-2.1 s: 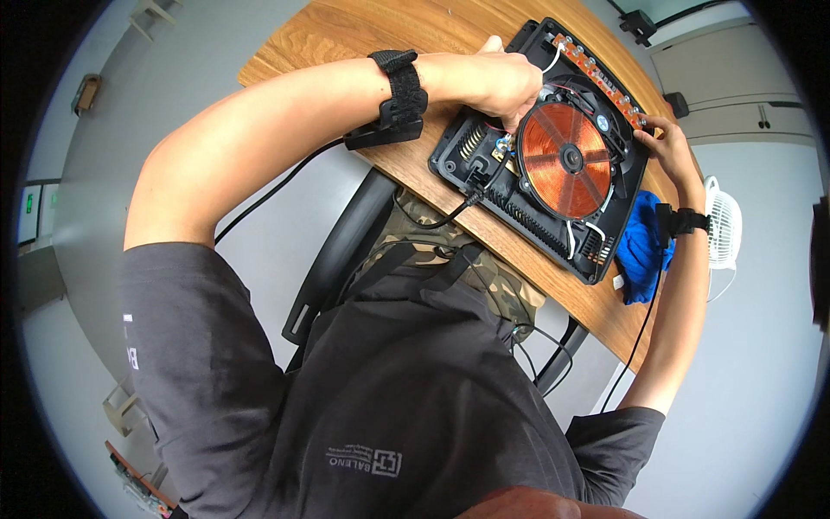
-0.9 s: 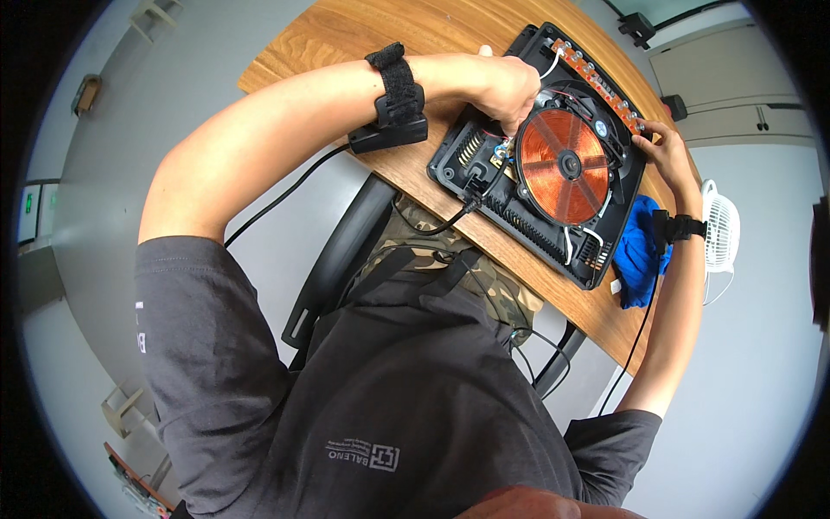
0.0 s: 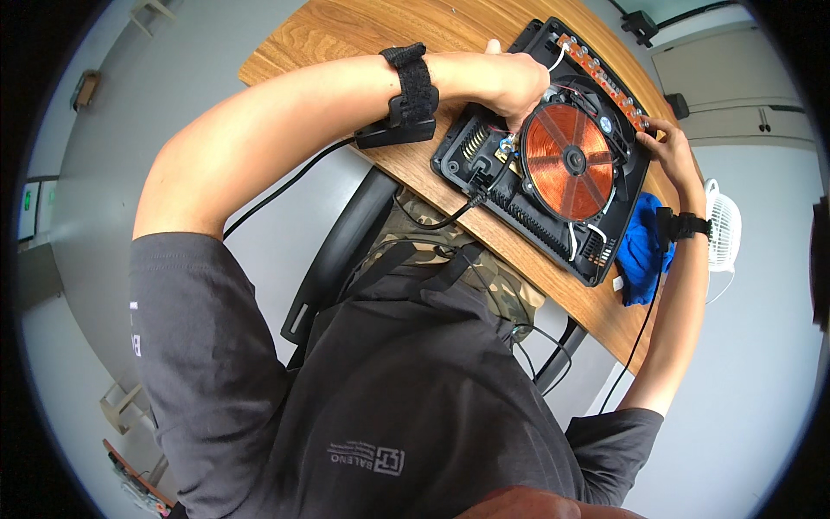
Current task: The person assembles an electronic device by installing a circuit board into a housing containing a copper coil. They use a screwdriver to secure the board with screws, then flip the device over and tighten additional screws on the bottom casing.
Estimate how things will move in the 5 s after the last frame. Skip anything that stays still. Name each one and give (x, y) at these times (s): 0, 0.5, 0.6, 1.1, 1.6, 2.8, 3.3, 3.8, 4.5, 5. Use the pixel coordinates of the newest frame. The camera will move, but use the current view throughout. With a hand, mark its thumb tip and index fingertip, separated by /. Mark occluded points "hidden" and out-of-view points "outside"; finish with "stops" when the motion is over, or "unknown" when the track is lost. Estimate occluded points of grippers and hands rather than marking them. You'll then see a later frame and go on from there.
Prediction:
left hand: (508, 132)/(513, 119) (507, 132)/(511, 119) (505, 130)/(507, 117) (501, 106)/(504, 94) (481, 76)/(480, 68) (407, 60)/(413, 54) (419, 62)/(423, 55) (438, 56)/(428, 50) (478, 52)/(465, 45) (476, 51)/(469, 42)
right hand: (640, 136)/(642, 122) (637, 133)/(639, 117) (637, 133)/(640, 119) (631, 133)/(635, 117) (627, 131)/(629, 113) (622, 127)/(624, 108) (627, 130)/(624, 113) (622, 129)/(627, 114) (624, 135)/(629, 114) (637, 208)/(645, 205)

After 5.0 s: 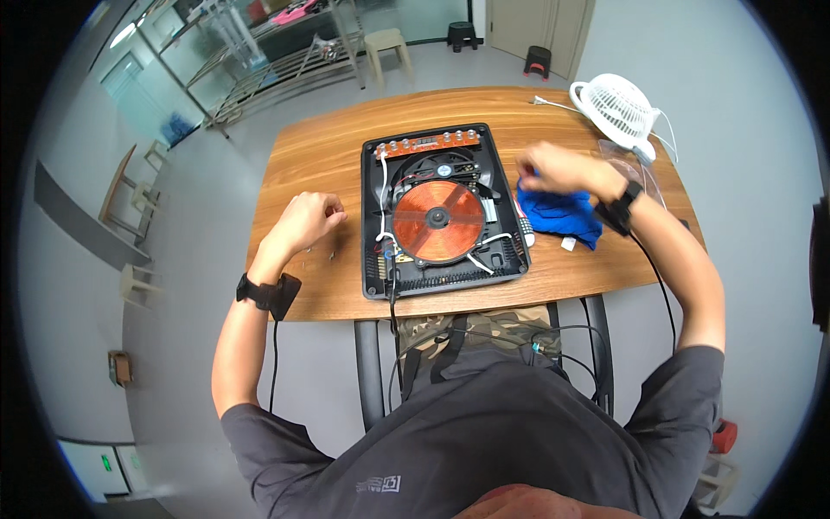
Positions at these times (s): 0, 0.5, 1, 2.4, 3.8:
red and white handled screwdriver: (525, 223) (530, 223) hidden (508, 93) (513, 82)
left hand: (342, 215)/(337, 212) (290, 257)/(289, 251) (305, 261)/(300, 256) (387, 142)/(387, 140) (457, 107)/(459, 106)
right hand: (526, 186)/(530, 177) (528, 236)/(529, 210) (521, 223)/(525, 205) (516, 90)/(517, 84) (520, 78)/(520, 77)

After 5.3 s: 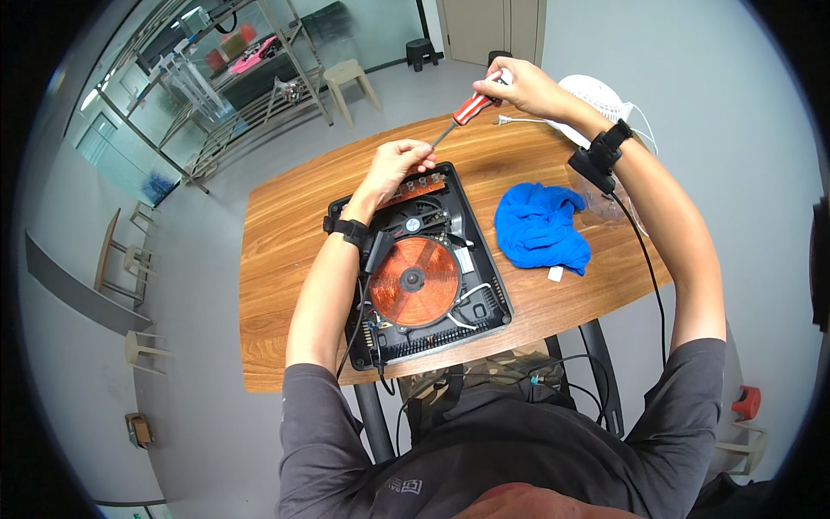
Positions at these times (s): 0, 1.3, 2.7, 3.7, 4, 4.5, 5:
red and white handled screwdriver: (475, 105) (441, 140) (435, 146) (432, 139) (426, 140) (419, 140) (419, 142)
small silver screw: (429, 152) (443, 180) hidden hidden hidden hidden hidden
left hand: (427, 146)/(433, 151) (421, 182)/(440, 181) (446, 144)/(435, 135) (449, 151)/(436, 147) (445, 151)/(435, 148) (439, 153)/(431, 144) (439, 155)/(428, 150)
right hand: (474, 86)/(488, 88) (422, 131)/(438, 111) (418, 125)/(428, 114) (421, 131)/(440, 119) (411, 132)/(438, 122) (412, 127)/(425, 117) (411, 128)/(423, 115)

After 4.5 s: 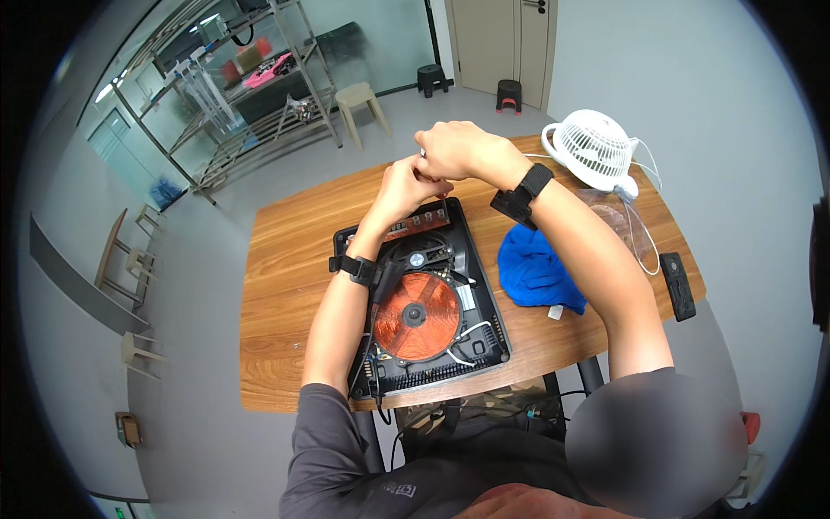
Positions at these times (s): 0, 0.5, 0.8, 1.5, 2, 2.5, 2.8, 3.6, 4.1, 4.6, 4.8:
right hand: (422, 161)/(435, 151) (420, 163)/(433, 149) (417, 163)/(440, 157) (420, 169)/(437, 154) (427, 165)/(446, 157) (426, 170)/(439, 150) (430, 168)/(446, 157) (426, 174)/(433, 156) (434, 174)/(444, 151) (427, 173)/(443, 147) (428, 170)/(452, 150)

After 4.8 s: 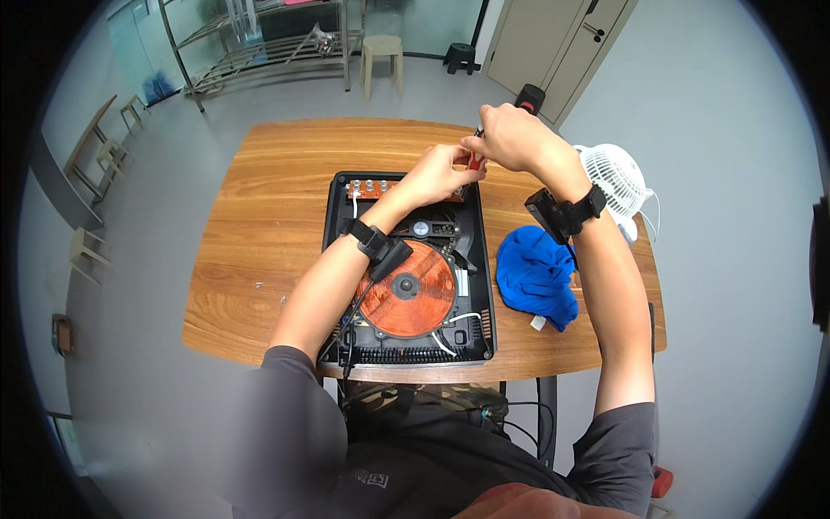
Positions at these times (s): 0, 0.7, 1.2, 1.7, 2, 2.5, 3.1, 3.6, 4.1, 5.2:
red and white handled screwdriver: (476, 156) (478, 160) (470, 159) (469, 159) (466, 160) (466, 162) stops
left hand: (483, 172)/(480, 166) (481, 180)/(481, 172) (480, 177)/(477, 166) (453, 164)/(453, 144) (288, 208)/(287, 207) (250, 278)/(249, 275) (272, 224)/(268, 218) (274, 221)/(271, 217) (361, 152)/(359, 152) (447, 187)/(449, 180)
right hand: (467, 141)/(496, 132) (469, 146)/(498, 145) (459, 142)/(483, 126) (460, 142)/(482, 125) (456, 138)/(479, 122) (453, 138)/(475, 123) (452, 140)/(471, 124) (451, 142)/(468, 124) (448, 141)/(463, 123) (462, 144)/(472, 127)

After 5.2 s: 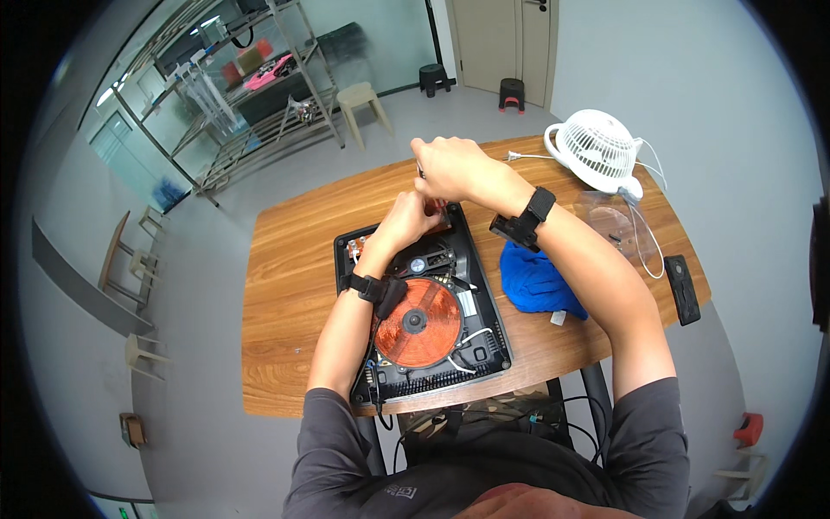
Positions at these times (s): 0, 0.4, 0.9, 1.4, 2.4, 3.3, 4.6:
red and white handled screwdriver: (432, 199) (445, 179) (442, 154) (437, 162) (441, 171) (438, 166) (441, 175)
left hand: (435, 218)/(435, 211) (443, 219)/(437, 216) (442, 203)/(432, 200) (442, 209)/(433, 204) (447, 217)/(434, 212) (448, 209)/(431, 211) (447, 200)/(432, 195)
right hand: (423, 179)/(428, 159) (432, 160)/(447, 145) (431, 135)/(448, 123) (423, 147)/(438, 133) (430, 157)/(443, 146) (416, 151)/(442, 143) (419, 157)/(451, 150)

